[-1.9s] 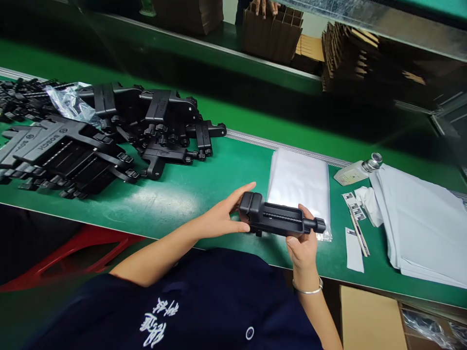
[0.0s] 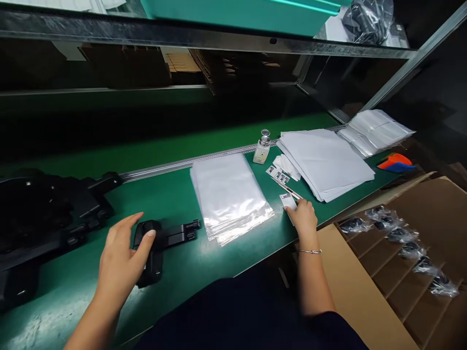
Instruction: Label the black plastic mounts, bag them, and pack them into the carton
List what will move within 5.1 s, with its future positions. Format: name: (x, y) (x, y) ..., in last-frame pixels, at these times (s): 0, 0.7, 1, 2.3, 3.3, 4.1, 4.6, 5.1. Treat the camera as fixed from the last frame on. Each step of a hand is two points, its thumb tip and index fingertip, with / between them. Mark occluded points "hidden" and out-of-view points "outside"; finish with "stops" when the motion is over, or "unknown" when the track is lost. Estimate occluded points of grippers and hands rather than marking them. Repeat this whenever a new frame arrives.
black plastic mount: (162, 243) (162, 243) (162, 243) (162, 243) (168, 251) (166, 253) (164, 252) (168, 250)
white label backing paper: (289, 205) (235, 248) (231, 262) (254, 214) (284, 205) stops
small printed label: (285, 196) (233, 227) (227, 233) (260, 189) (173, 250) stops
left hand: (155, 229)/(148, 214) (231, 228)/(230, 231) (228, 234)/(226, 239) (218, 229)/(214, 207) (156, 253)/(156, 232) (155, 253)/(156, 231) (161, 266)/(170, 251) (164, 272)/(175, 257)
right hand: (286, 207)/(295, 203) (234, 237)/(234, 233) (230, 235)/(234, 238) (256, 214)/(261, 195) (182, 241)/(184, 246) stops

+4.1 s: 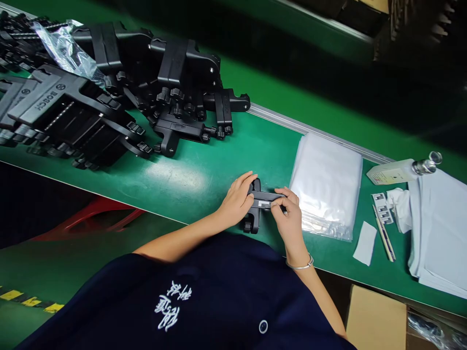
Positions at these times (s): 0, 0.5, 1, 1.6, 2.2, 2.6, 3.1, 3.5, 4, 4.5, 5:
black plastic mount: (260, 202) (261, 201) (262, 201) (266, 203) (266, 202) (313, 225) (334, 239) (321, 230) (300, 223) stops
small printed label: (264, 204) (265, 204) (264, 204) (263, 204) (264, 202) (271, 207) (281, 215) (292, 223) (284, 210) (287, 210) (283, 214)
left hand: (250, 194)/(257, 177) (253, 209)/(262, 202) (248, 213)/(258, 208) (251, 221)/(262, 210) (231, 194)/(236, 175) (298, 239)/(314, 192) (302, 248)/(324, 206) (288, 206)/(282, 184) (284, 188)/(278, 197) (282, 191)/(282, 201) (283, 200)/(281, 185)
right hand: (273, 203)/(272, 209) (272, 203)/(272, 210) (274, 203)/(274, 209) (277, 211)/(277, 193) (280, 212)/(285, 192) (284, 216)/(288, 198) (302, 219)/(312, 203) (320, 235)/(345, 222) (323, 225)/(313, 211) (325, 221)/(314, 213) (316, 224)/(309, 215)

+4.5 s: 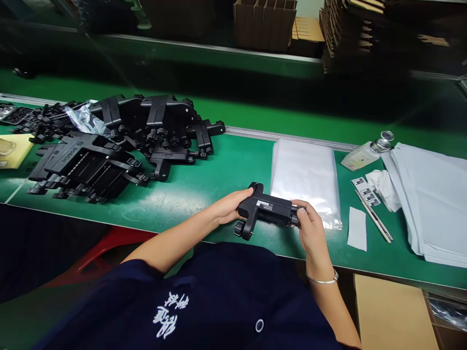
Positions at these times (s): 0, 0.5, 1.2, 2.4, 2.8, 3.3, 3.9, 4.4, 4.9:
black plastic mount: (266, 208) (262, 208) (281, 215) (301, 209) (331, 211) (331, 209) (344, 215) (326, 208) (289, 210)
small printed label: (264, 205) (260, 209) hidden (305, 213) (327, 222) (329, 218) (341, 218) (326, 213) (290, 215)
clear plastic bag: hidden hidden hidden (308, 179) (305, 181) (305, 178) (302, 179) (229, 180) (233, 172)
left hand: (255, 189)/(258, 199) (254, 195)/(257, 185) (278, 234)/(280, 194) (288, 187)/(288, 189) (294, 193)/(292, 192) (288, 198)/(288, 199) (279, 172)/(283, 175) (238, 226)/(247, 205) (237, 187)/(240, 188)
right hand: (297, 207)/(289, 204) (290, 212)/(285, 206) (275, 228)/(276, 209) (313, 230)/(299, 225) (338, 238)/(332, 219) (338, 237)/(332, 220) (349, 237)/(342, 222) (329, 229)/(323, 218) (298, 227)/(292, 215)

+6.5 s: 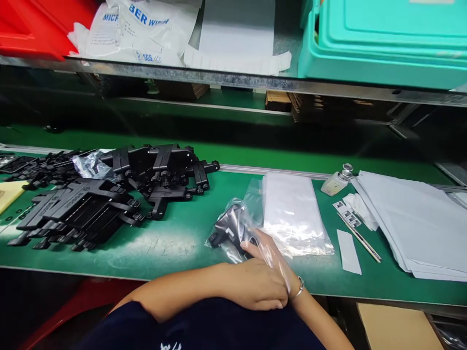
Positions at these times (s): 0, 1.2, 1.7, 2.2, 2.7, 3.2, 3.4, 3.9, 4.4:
black plastic mount: (233, 227) (275, 278) outside outside outside outside outside hidden hidden
white label backing paper: (349, 252) (349, 252) (349, 252) (349, 252) (349, 252) (349, 252) (345, 251) (332, 277) (287, 254)
clear plastic bag: (244, 233) (273, 266) outside outside outside outside outside hidden hidden
left hand: (280, 313)/(282, 312) (260, 273)/(266, 246) unknown
right hand: (246, 246)/(242, 235) (273, 236)/(274, 240) outside outside outside outside outside outside (291, 246)/(290, 246)

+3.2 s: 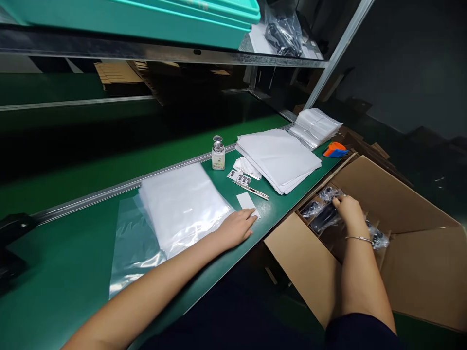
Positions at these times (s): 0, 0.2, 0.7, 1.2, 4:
white label backing paper: (247, 204) (247, 204) (244, 232) (184, 257) hidden
sheet of printed labels: (239, 178) (239, 178) (239, 178) (239, 178) (238, 195)
left hand: (250, 231)/(257, 219) (255, 233)/(257, 216) (249, 249)/(251, 248) (159, 286)/(172, 270) outside/(107, 318)
right hand: (335, 199)/(335, 204) (323, 208)/(324, 212) (315, 205)/(312, 202) (177, 250)/(186, 246) (246, 200)/(249, 199)

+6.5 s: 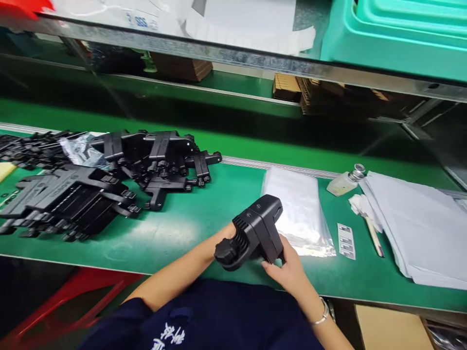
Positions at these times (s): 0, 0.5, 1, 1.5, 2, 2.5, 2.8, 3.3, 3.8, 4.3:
black plastic mount: (257, 231) (256, 232) (262, 236) (272, 237) (263, 240) (249, 233) (256, 234) (262, 235) (257, 230) (251, 226)
right hand: (263, 260)/(264, 230) (281, 245)/(279, 227) (294, 253)/(288, 244) (280, 247)/(284, 226) (277, 246)/(279, 226) (284, 242)/(282, 231) (286, 235)/(279, 239) (286, 239)/(283, 233) (279, 236)/(278, 236) (275, 230)/(271, 228)

